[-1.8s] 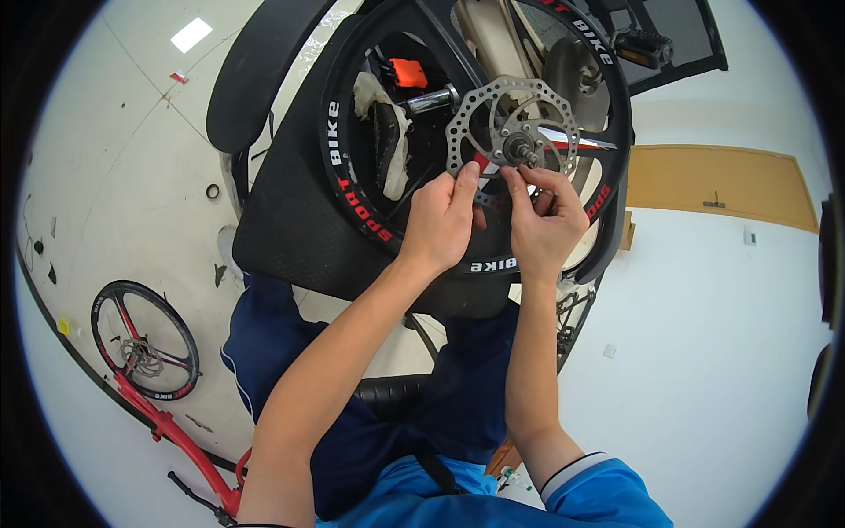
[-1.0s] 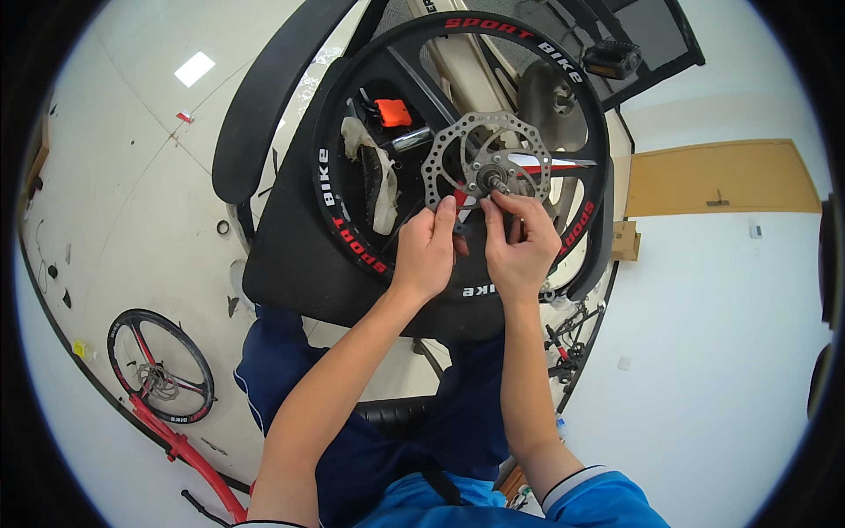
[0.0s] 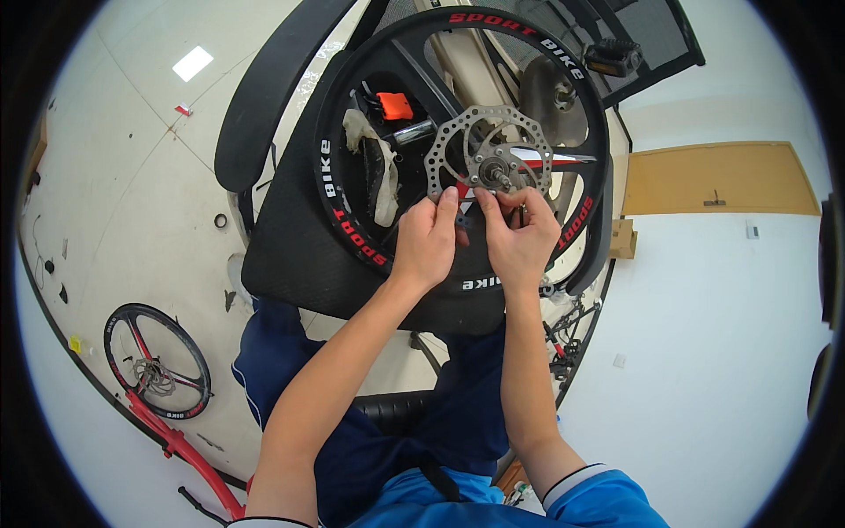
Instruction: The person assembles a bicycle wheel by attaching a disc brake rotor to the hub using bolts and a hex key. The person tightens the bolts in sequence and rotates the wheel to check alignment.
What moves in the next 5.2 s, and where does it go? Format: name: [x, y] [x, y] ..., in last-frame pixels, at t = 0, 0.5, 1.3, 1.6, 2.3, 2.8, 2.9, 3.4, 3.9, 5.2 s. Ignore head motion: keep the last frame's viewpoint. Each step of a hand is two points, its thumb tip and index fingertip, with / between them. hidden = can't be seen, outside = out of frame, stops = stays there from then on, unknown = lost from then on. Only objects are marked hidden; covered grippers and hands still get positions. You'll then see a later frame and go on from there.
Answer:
black bicycle wheel with brake rotor: [470, 154] [469, 156] [469, 157] [468, 156] [466, 158] [465, 159] [468, 158] [491, 162] stops
small hex key: hidden hidden hidden hidden hidden hidden hidden [460, 200] [469, 210] [211, 294]
left hand: [453, 188]/[461, 219] [452, 189]/[461, 221] [453, 186]/[466, 213] [451, 186]/[462, 214] [450, 186]/[460, 216] [450, 187]/[459, 217] [453, 184]/[464, 214] [453, 213]/[443, 213] [474, 206]/[483, 192] [195, 308]/[209, 291]
right hand: [482, 195]/[499, 204] [489, 200]/[497, 189] [489, 200]/[501, 201] [485, 198]/[500, 196] [482, 194]/[500, 201] [481, 194]/[496, 195] [483, 189]/[499, 194] [481, 193]/[495, 191] [484, 207]/[494, 192] [455, 266]/[456, 267]

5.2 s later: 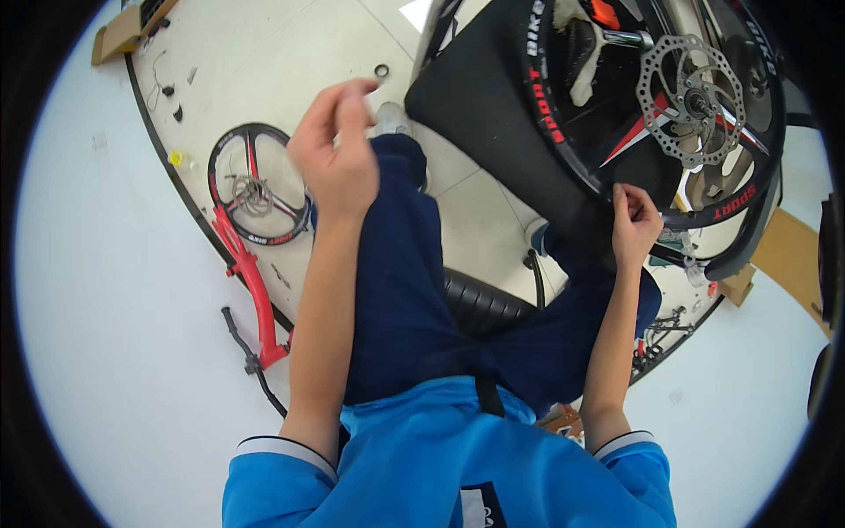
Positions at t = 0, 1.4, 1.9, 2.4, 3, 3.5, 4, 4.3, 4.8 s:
left hand: [351, 89]/[372, 83] [496, 137]/[478, 147] [498, 166]/[489, 162] [503, 162]/[494, 161] [501, 157]/[491, 158] [522, 141]/[510, 153] [463, 98]/[452, 106] outside outside/[403, 5]
right hand: [618, 187]/[617, 189] [680, 319]/[676, 317] [549, 167]/[549, 164] [544, 165]/[544, 165] [570, 177]/[568, 178] [626, 293]/[623, 290] [691, 263]/[686, 253] [735, 227]/[728, 217] [719, 189]/[710, 173]

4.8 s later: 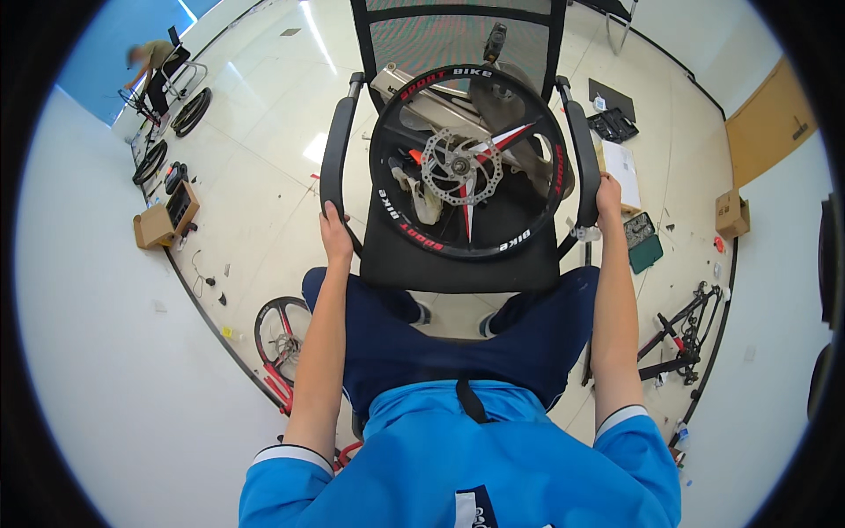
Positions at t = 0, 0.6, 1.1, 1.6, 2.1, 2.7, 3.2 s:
black bicycle wheel with brake rotor: [466, 164] [466, 164] [466, 164] [466, 164] [466, 164] [474, 163] [466, 222]
black mesh office chair: [462, 198] [483, 192] [472, 201] [466, 205] stops
left hand: [328, 201]/[340, 208] [357, 193]/[367, 200] [335, 184]/[345, 196] [322, 186]/[331, 202] [317, 189]/[327, 206] [444, 170]/[454, 184] [434, 224]/[443, 236]
right hand: [601, 178]/[591, 173] [615, 186]/[604, 188] [611, 198]/[600, 202] [616, 182]/[606, 188] [611, 191]/[605, 191] [583, 200]/[575, 198] [513, 213]/[511, 211]

